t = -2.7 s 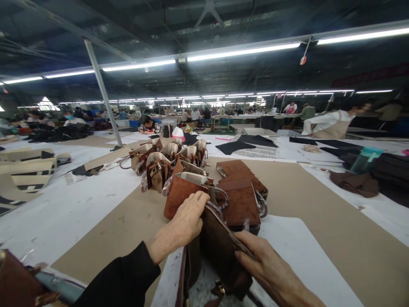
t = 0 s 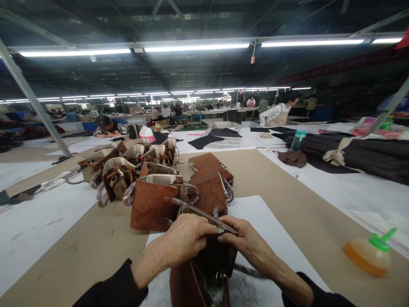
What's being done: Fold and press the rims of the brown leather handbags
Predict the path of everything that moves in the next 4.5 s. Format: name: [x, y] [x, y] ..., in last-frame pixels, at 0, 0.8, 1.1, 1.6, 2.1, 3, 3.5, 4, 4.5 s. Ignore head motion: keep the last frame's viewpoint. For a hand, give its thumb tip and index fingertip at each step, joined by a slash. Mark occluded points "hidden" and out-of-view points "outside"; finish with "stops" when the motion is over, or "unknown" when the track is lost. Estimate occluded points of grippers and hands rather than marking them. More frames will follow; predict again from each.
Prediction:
brown leather handbag with dark lining: [206, 265] [200, 257] [198, 257] [204, 254] [205, 258] [206, 256] [202, 257] [203, 254] [203, 254]
left hand: [204, 237]/[216, 244] [175, 232]/[193, 198] [164, 235]/[185, 229] [171, 232]/[190, 226] [181, 229]/[199, 204] [193, 228]/[192, 231] [190, 222]/[190, 226] stops
right hand: [223, 240]/[217, 234] [217, 232]/[214, 235] [220, 232]/[218, 235] [227, 229]/[225, 235] [224, 232]/[222, 237] [225, 228]/[225, 236] [224, 243]/[217, 225] [222, 226]/[218, 222] [221, 218]/[219, 226]

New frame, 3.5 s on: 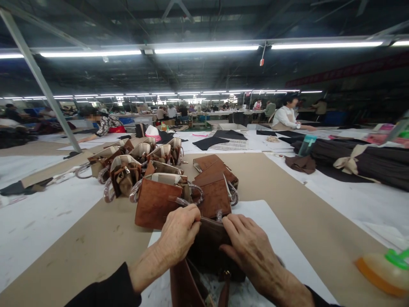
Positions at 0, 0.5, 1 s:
right hand: [228, 246]/[222, 227] [227, 229]/[223, 225] [226, 220]/[224, 229]

